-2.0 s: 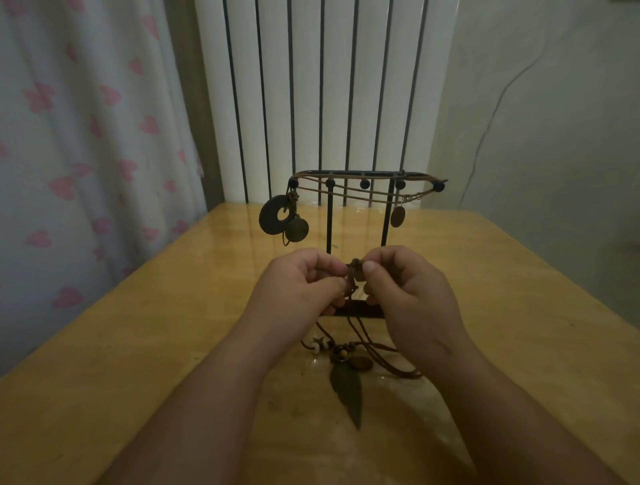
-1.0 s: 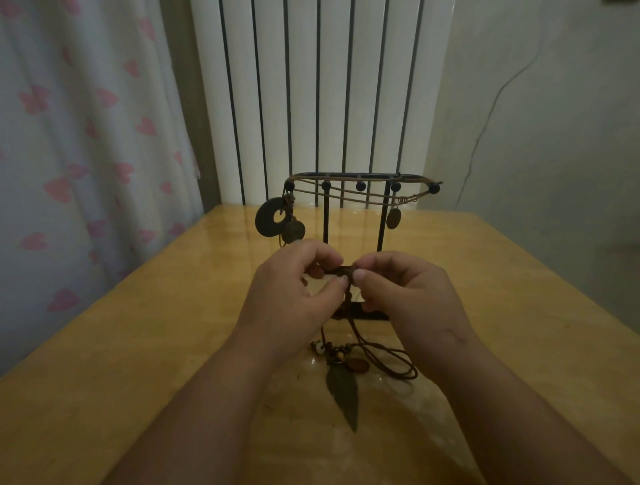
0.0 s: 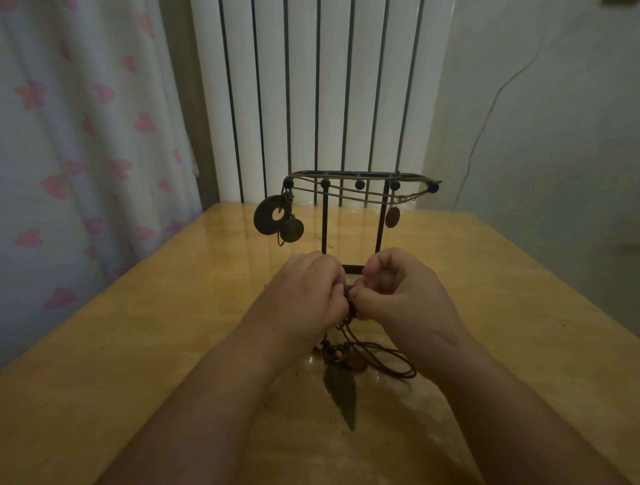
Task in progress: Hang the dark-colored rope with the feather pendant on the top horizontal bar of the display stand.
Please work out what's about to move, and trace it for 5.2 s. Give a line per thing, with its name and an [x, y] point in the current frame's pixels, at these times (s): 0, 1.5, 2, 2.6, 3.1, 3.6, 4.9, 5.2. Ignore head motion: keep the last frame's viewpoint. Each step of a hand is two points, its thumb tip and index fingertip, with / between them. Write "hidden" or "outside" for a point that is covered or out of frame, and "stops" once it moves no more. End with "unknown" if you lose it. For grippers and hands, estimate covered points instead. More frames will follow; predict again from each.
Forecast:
left hand: [345, 284]/[342, 289] [345, 281]/[357, 284] [341, 280]/[352, 283] [340, 283]/[355, 289] [335, 268]/[346, 291] [341, 268]/[349, 272] [329, 260]/[341, 271] [342, 278]/[349, 285]
right hand: [352, 290]/[356, 278] [357, 279]/[349, 276] [347, 283]/[341, 273] [346, 281]/[339, 279] [353, 270]/[340, 274] [357, 267]/[344, 272] [347, 284]/[349, 284] [341, 295]/[343, 291]

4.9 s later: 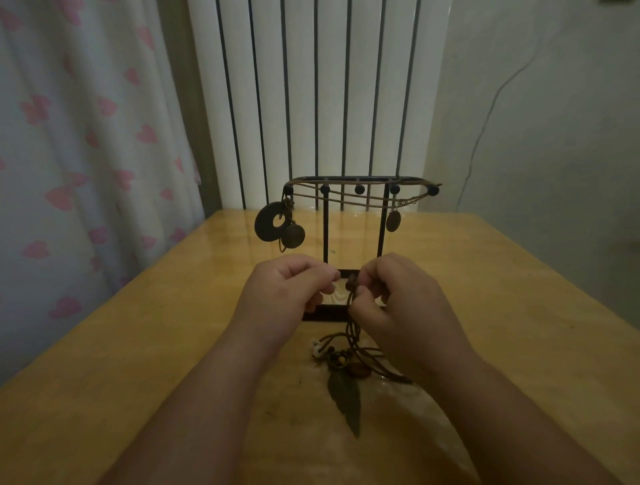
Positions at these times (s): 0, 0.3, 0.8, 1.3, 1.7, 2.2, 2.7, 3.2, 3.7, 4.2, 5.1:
left hand: [330, 266]/[342, 277] [343, 284]/[350, 291] [335, 264]/[347, 282] [334, 269]/[347, 274] [331, 268]/[347, 275] [338, 276]/[351, 288] [348, 282]/[350, 296] [339, 283]/[348, 296] [338, 288]/[342, 301] [330, 275]/[336, 293] [333, 284]/[336, 304]
right hand: [349, 290]/[351, 291] [343, 302]/[345, 298] [344, 285]/[345, 282] [347, 282]/[341, 268] [349, 284]/[345, 277] [345, 299]/[348, 302] [351, 296]/[358, 298] [347, 288]/[350, 296] [336, 298]/[344, 299] [348, 280]/[346, 277] [350, 281]/[338, 267]

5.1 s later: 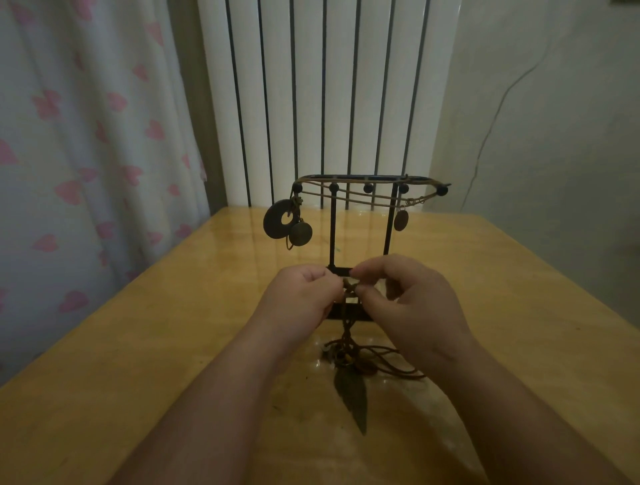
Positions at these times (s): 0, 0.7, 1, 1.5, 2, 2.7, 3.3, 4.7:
left hand: [341, 282]/[344, 301] [339, 283]/[341, 299] [345, 272]/[345, 283] [336, 268]/[332, 250] [312, 254]/[313, 239] [320, 265]/[345, 260] [325, 286]/[348, 279] [332, 282]/[355, 255]
right hand: [358, 279]/[346, 264] [365, 280]/[360, 261] [361, 275]/[355, 275] [377, 267]/[369, 255] [372, 266]/[360, 273] [367, 287]/[361, 293] [367, 290]/[361, 299] [404, 254]/[395, 260]

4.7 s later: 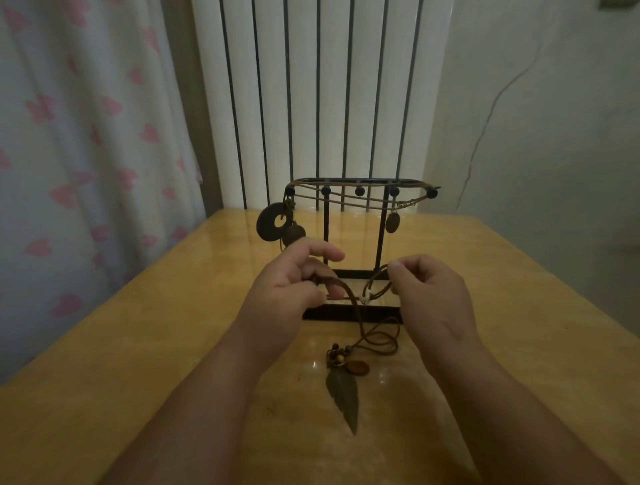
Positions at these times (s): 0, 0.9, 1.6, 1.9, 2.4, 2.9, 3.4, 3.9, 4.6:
left hand: [323, 285]/[346, 258] [332, 287]/[347, 271] [332, 276]/[343, 281] [333, 279]/[345, 288] [337, 283]/[349, 292] [335, 281]/[348, 292] [339, 282]/[342, 294] [343, 295]/[346, 304] [337, 288]/[342, 300]
right hand: [394, 256]/[385, 262] [376, 277]/[377, 296] [360, 271]/[351, 263] [345, 284]/[341, 279] [346, 291]/[345, 299] [341, 294]/[342, 295] [345, 291]/[349, 297] [339, 296]/[344, 296] [355, 289]/[346, 284]

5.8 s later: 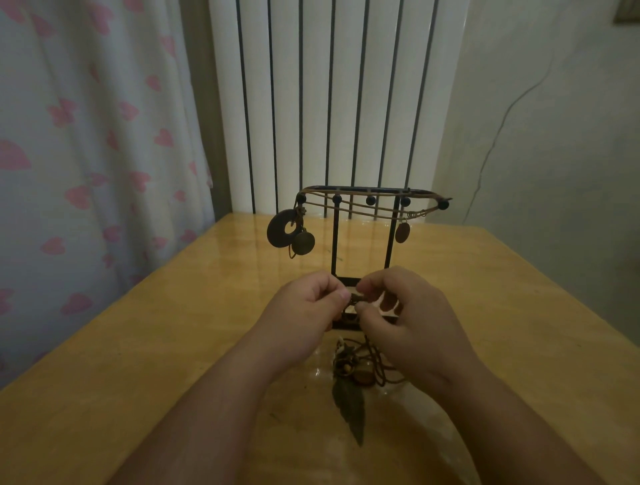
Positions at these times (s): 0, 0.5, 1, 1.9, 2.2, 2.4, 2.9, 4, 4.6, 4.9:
left hand: [345, 287]/[352, 302] [341, 294]/[352, 290] [343, 295]/[357, 290] [322, 271]/[327, 270] [312, 264]/[314, 256] [302, 261]/[309, 248] [318, 287]/[341, 279] [338, 295]/[351, 286] [331, 292]/[353, 292] [330, 295]/[333, 268]
right hand: [355, 298]/[351, 287] [361, 292]/[355, 292] [365, 294]/[356, 305] [371, 296]/[357, 292] [391, 294]/[382, 286] [385, 294]/[375, 287] [391, 291]/[370, 307] [381, 299]/[375, 309] [396, 270]/[380, 265] [416, 257]/[399, 249]

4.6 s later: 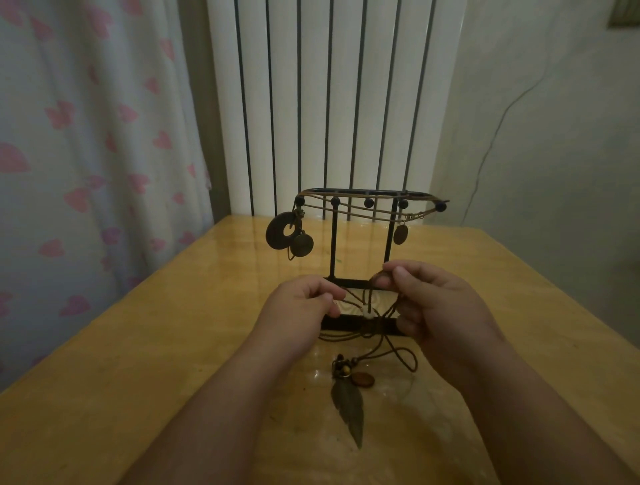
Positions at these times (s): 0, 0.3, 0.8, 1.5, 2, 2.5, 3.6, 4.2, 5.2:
dark cord necklace with feather pendant: [348, 361] [348, 361] [348, 360] [348, 362] [347, 363] [348, 362] [369, 366] [367, 387] [372, 366]
left hand: [329, 294]/[352, 293] [329, 297]/[331, 270] [325, 287]/[339, 289] [338, 287]/[357, 292] [336, 273]/[349, 259] [337, 288]/[347, 267] [321, 278]/[333, 270] [312, 263]/[325, 262] [299, 293]/[282, 282]
right hand: [394, 272]/[378, 267] [414, 259]/[397, 251] [425, 258]/[410, 247] [409, 265]/[400, 255] [356, 302]/[345, 291] [407, 264]/[388, 277] [390, 293]/[388, 269] [321, 349]/[321, 350] [396, 279]/[386, 275]

